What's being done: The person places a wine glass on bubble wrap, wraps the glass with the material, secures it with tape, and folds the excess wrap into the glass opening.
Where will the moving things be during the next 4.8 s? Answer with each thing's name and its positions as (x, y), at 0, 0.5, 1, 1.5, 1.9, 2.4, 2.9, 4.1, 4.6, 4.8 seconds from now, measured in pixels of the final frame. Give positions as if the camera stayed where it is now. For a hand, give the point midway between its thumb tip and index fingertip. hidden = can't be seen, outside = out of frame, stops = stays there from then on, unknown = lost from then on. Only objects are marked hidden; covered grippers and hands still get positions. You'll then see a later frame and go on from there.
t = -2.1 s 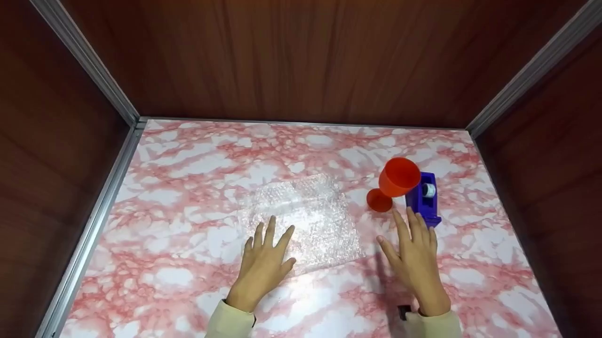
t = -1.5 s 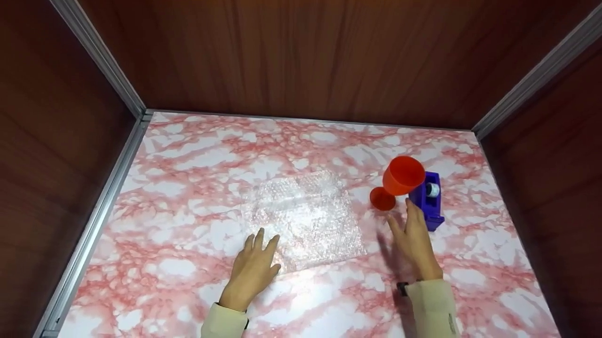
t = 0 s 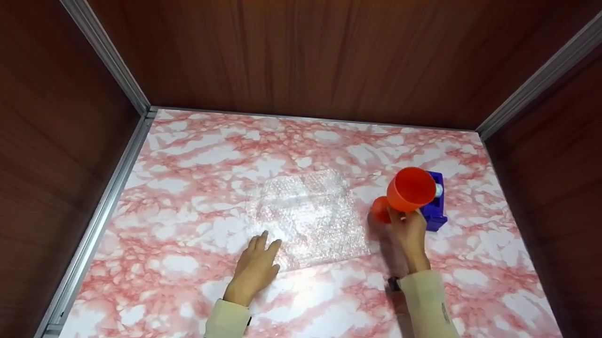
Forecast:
red plastic wine glass: (404, 196) (403, 219) (396, 229) (367, 212) (332, 212) (302, 223) (294, 227) (295, 226) stops
clear bubble wrap sheet: (309, 220) (311, 222) (329, 227) (332, 228) (334, 227) stops
left hand: (284, 249) (291, 250) (307, 254) (306, 251) (297, 246) (286, 234) (287, 228) (291, 213) (296, 211) (298, 210)
right hand: (392, 202) (394, 230) (386, 239) (362, 236) (330, 239) (304, 250) (297, 253) (309, 230) (311, 227) (313, 225)

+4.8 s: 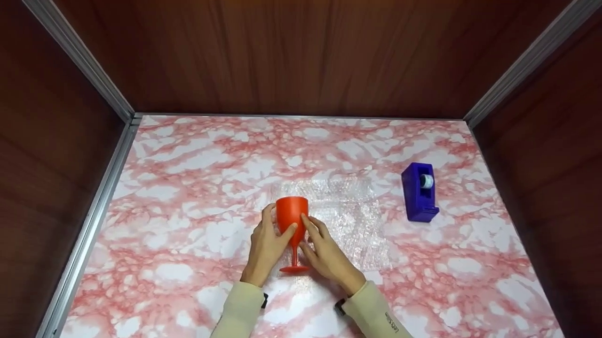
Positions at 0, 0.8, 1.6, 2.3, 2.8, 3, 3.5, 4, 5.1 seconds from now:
red plastic wine glass: (293, 225) (298, 226) (302, 226) (303, 225) (303, 225) (306, 224) stops
left hand: (290, 210) (286, 212) (294, 213) (298, 211) (300, 210) (304, 209) (309, 210) (303, 207) (308, 210)
right hand: (306, 225) (312, 225) (314, 224) (317, 223) (318, 222) (316, 221) (311, 222) (314, 221) (321, 220)

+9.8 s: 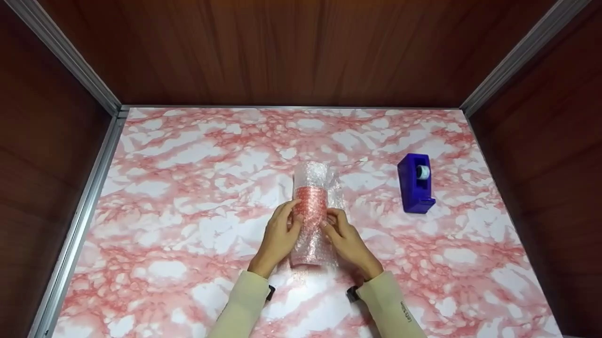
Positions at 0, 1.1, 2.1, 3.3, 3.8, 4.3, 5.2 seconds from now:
red plastic wine glass: (310, 217) (313, 217) (320, 218) (322, 218) (325, 220) (323, 224) (324, 228)
clear bubble wrap sheet: (315, 215) (316, 215) (321, 215) (323, 215) (326, 218) (324, 222) (325, 225)
left hand: (306, 203) (313, 205) (329, 208) (336, 209) (329, 210) (321, 213) (317, 221)
right hand: (327, 213) (331, 214) (338, 215) (343, 214) (349, 215) (344, 218) (336, 216)

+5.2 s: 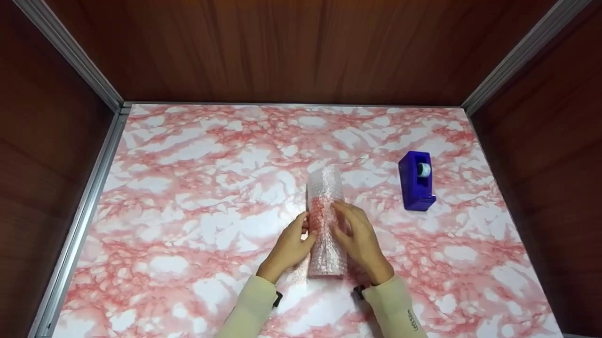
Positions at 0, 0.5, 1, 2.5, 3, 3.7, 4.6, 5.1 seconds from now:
left hand: (318, 218) (321, 210) (335, 210) stops
right hand: (336, 212) (333, 212) (335, 212) (434, 185) (435, 189) (438, 188) (432, 202) (433, 206)

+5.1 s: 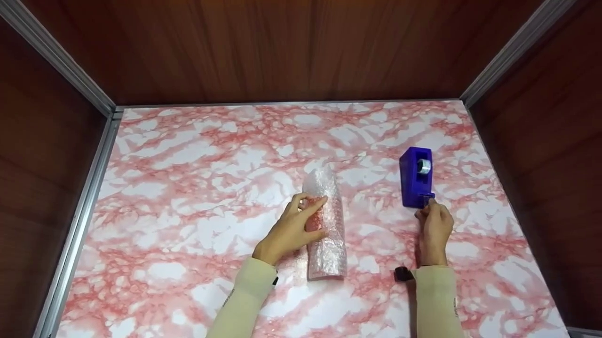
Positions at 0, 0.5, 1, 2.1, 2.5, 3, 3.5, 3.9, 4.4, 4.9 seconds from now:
piece of clear tape: (427, 196) (426, 196) (421, 202) (357, 209) (327, 215) stops
left hand: (332, 212) (333, 211) (333, 211) (334, 212) (336, 211) (338, 211) (336, 210) (337, 212) (336, 212) (323, 201)
right hand: (432, 203) (430, 199) (422, 204) (366, 208) (337, 214) (327, 217) (327, 217) (331, 211) (336, 202) (332, 206)

